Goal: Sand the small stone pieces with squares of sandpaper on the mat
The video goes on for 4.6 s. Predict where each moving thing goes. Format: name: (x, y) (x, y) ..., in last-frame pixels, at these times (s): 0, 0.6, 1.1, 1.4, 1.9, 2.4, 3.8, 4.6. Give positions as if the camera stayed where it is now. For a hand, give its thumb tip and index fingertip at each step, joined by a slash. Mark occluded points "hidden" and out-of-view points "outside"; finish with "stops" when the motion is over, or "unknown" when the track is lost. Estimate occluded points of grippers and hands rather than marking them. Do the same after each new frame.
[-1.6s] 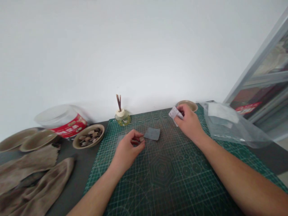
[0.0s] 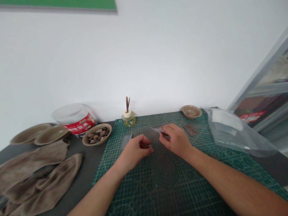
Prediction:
gray sandpaper square: (159, 131) (161, 137) (160, 140) (159, 142) (161, 141) (161, 142) (162, 140) (163, 138)
small brown stone piece: (150, 146) (153, 142) (153, 142) (153, 142) (153, 143) (154, 144) (155, 145) (154, 141)
left hand: (152, 150)/(151, 146) (155, 146)/(153, 142) (154, 146)/(153, 143) (154, 147)/(152, 147) (154, 147)/(152, 148) (154, 148)/(152, 149) (155, 149)/(153, 148) (156, 144)/(154, 145)
right hand: (162, 135)/(161, 136) (158, 141)/(157, 138) (158, 138)/(157, 140) (157, 143)/(154, 141) (157, 144)/(154, 140) (157, 143)/(155, 140) (159, 140)/(156, 138) (161, 137)/(160, 135)

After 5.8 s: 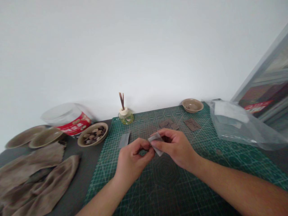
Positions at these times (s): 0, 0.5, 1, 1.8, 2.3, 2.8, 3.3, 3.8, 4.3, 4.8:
gray sandpaper square: (156, 143) (160, 136) (159, 139) (161, 133) (156, 142) (155, 144) (164, 132) (163, 138) (162, 140) (160, 142)
left hand: (151, 149)/(150, 151) (151, 145)/(146, 144) (153, 149)/(151, 150) (151, 149)/(147, 148) (152, 148)/(150, 151) (152, 147)/(149, 151) (150, 142)/(146, 141) (150, 141)/(145, 134) (150, 141)/(150, 135) (155, 145)/(150, 140)
right hand: (154, 144)/(152, 138) (157, 135)/(155, 134) (155, 140)/(153, 136) (158, 132)/(157, 132) (154, 142)/(152, 138) (153, 144)/(151, 138) (160, 133)/(162, 134) (162, 132)/(164, 131) (164, 133)/(166, 134) (158, 140)/(158, 137)

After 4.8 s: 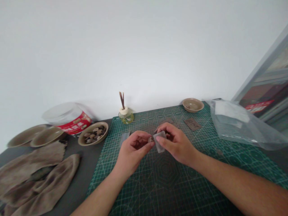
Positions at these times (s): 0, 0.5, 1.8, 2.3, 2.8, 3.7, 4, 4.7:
gray sandpaper square: (160, 141) (159, 137) (155, 136) (157, 135) (162, 128) (160, 143) stops
left hand: (155, 144)/(150, 140) (154, 144)/(153, 141) (148, 139)/(148, 137) (151, 144)/(147, 141) (151, 141)/(148, 137) (154, 146)/(152, 140) (153, 145)/(151, 139) (152, 145)/(150, 139)
right hand: (158, 139)/(158, 136) (157, 143)/(153, 139) (163, 135)/(155, 127) (159, 143)/(158, 122) (163, 130)/(166, 128) (157, 145)/(153, 142) stops

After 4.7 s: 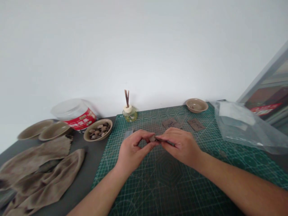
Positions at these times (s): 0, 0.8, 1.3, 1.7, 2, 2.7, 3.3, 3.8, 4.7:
gray sandpaper square: (165, 141) (166, 129) (162, 133) (165, 134) (161, 144) (161, 162) (159, 154) (160, 157) (158, 157)
small brown stone piece: (153, 139) (152, 136) (146, 134) (147, 133) (148, 140) (154, 138) (156, 139) (161, 141) (160, 145)
left hand: (156, 143)/(154, 138) (154, 139)/(153, 133) (147, 134)/(148, 130) (150, 137)/(149, 130) (152, 144)/(146, 139) (155, 142)/(153, 136) (157, 144)/(152, 143) (157, 151)/(159, 149) (154, 149)/(158, 151)
right hand: (161, 142)/(155, 140) (167, 135)/(161, 129) (163, 143)/(162, 133) (163, 137)/(159, 135) (165, 144)/(156, 142) (165, 174)/(155, 157) (157, 147)/(153, 139) (164, 141)/(159, 138) (167, 154)/(161, 150)

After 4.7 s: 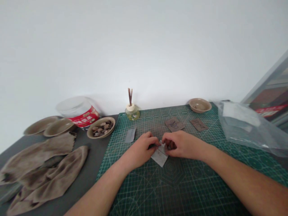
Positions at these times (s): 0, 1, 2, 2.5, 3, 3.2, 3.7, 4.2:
small brown stone piece: (163, 144) (160, 149) stops
left hand: (156, 148)/(160, 149) (155, 148)/(161, 149) (153, 152)/(158, 151) stops
right hand: (169, 152)/(164, 149) (168, 160)/(166, 161) (166, 161)/(165, 163) (165, 159)/(164, 158) (166, 161)/(167, 160) (165, 159)/(168, 159) (162, 157)/(164, 159) (167, 161)/(167, 161)

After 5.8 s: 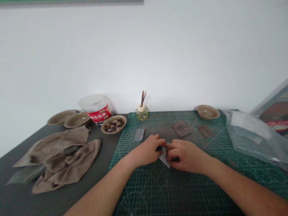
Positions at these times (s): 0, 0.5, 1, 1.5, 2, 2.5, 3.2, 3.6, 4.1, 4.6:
gray sandpaper square: (165, 158) (165, 161) (163, 159) (171, 158) (175, 157) (179, 144) (185, 148) (183, 141) (179, 148) (184, 144)
small brown stone piece: (167, 151) (166, 145) (159, 138) (162, 146) (166, 155) (166, 144) (171, 146) (170, 146) stops
left hand: (160, 152)/(165, 151) (161, 154)/(167, 146) (159, 139)/(160, 138) (166, 159)/(167, 157) (169, 157)/(167, 154) (169, 145)/(168, 142) (171, 151)/(170, 148) stops
right hand: (172, 162)/(172, 163) (169, 153)/(170, 150) (165, 156)/(167, 143) (172, 160)/(172, 149) (175, 159)/(173, 148) (174, 150)/(174, 136) (180, 148)/(176, 145) (180, 145)/(175, 140) (176, 150)/(175, 147) (181, 144)/(181, 148)

